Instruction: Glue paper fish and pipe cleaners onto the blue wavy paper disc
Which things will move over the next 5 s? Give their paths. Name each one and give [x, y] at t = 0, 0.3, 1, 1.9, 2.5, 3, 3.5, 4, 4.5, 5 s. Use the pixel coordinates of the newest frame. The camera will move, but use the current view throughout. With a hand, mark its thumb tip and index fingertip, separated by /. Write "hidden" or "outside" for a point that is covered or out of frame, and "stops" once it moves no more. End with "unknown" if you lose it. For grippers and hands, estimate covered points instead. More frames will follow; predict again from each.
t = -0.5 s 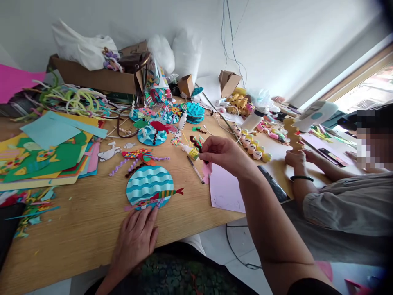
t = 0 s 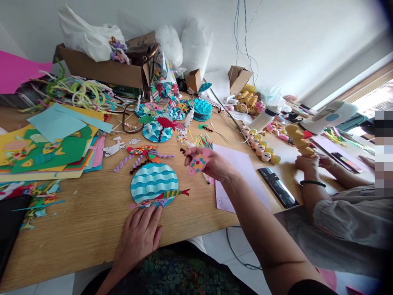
pink spotted paper fish with dark pipe cleaner: [198, 161] [197, 153] [200, 153] [181, 223] [170, 223] [165, 222] [160, 225] [155, 229] [157, 230] [228, 205]
left hand: [158, 222]/[162, 207] [158, 222]/[162, 207] [158, 223]/[162, 207] [159, 225]/[163, 209] [160, 226]/[161, 210] [159, 227]/[161, 210] [156, 231]/[160, 218] [151, 229]/[159, 218] [150, 231]/[158, 217] [154, 228]/[162, 211]
right hand: [192, 160]/[187, 156] [185, 159]/[186, 158] [193, 162]/[191, 165] [181, 237]/[184, 240] [169, 235]/[157, 228] [167, 232]/[157, 231] unknown

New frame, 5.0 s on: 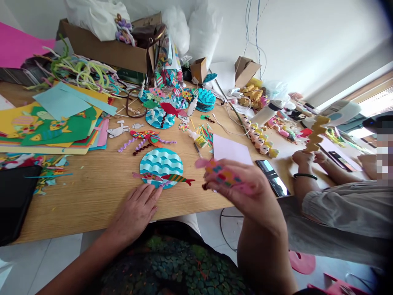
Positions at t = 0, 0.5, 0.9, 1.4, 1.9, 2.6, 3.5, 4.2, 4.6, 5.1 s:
pink spotted paper fish with dark pipe cleaner: [225, 176] [177, 149] [170, 155] [168, 158] [168, 156] [164, 159] stops
right hand: [205, 182]/[204, 189] [172, 161]/[173, 160] [164, 164]/[163, 162] [163, 165]/[163, 165] [163, 166]/[162, 164] [165, 166]/[162, 166] [164, 164]/[160, 164] [164, 164]/[160, 164] [165, 165]/[162, 164] [165, 165]/[162, 161]

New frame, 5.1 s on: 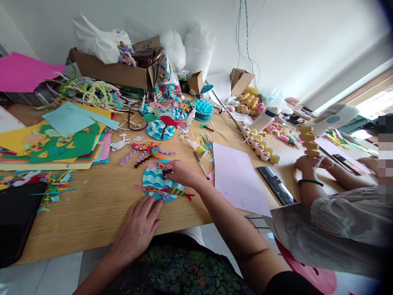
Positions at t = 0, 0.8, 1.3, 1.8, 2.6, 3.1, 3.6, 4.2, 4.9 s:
pink spotted paper fish with dark pipe cleaner: [165, 168] [165, 169] [152, 167] [148, 167] [167, 171] [166, 170] [172, 171] [167, 169] [169, 170]
left hand: [157, 216]/[162, 202] [156, 217]/[160, 202] [153, 218]/[161, 206] [123, 204]/[131, 195] [129, 176]/[144, 174] [160, 170]/[164, 163] [165, 168]/[167, 172] stops
right hand: [166, 177]/[163, 172] [166, 176]/[163, 175] [162, 171]/[160, 170] [153, 172]/[154, 171] [166, 175]/[168, 176] [166, 175]/[167, 175] [174, 179]/[173, 173] [171, 152]/[171, 152] [173, 152]/[172, 152]

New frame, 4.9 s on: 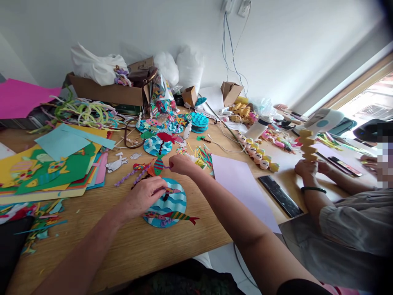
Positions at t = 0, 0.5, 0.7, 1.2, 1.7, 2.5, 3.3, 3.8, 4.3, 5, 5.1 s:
green striped paper fish with purple pipe cleaner: [158, 166] [165, 158] [174, 149] [199, 186] [191, 195] stops
right hand: [172, 169]/[170, 168] [176, 164]/[176, 163] [179, 161]/[180, 161] [189, 193]/[190, 192] [182, 200]/[183, 200] stops

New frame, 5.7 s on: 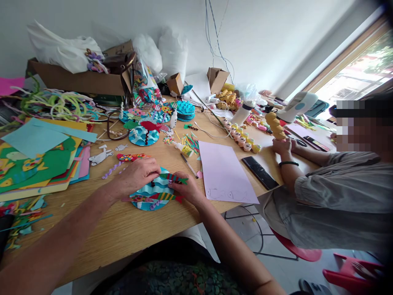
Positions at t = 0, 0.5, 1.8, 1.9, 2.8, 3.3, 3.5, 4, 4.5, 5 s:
red spotted paper fish with purple pipe cleaner: [125, 157] [125, 157] [125, 157] [125, 157] [122, 153] [121, 151] [121, 148] [122, 167] [124, 167] [127, 169]
left hand: [158, 173]/[158, 178] [158, 173]/[159, 178] [156, 174]/[164, 166] [156, 174]/[164, 166] unknown
right hand: [168, 185]/[171, 185] [181, 172]/[180, 169] [161, 171]/[162, 175] [161, 171]/[162, 175] [162, 173]/[163, 178] stops

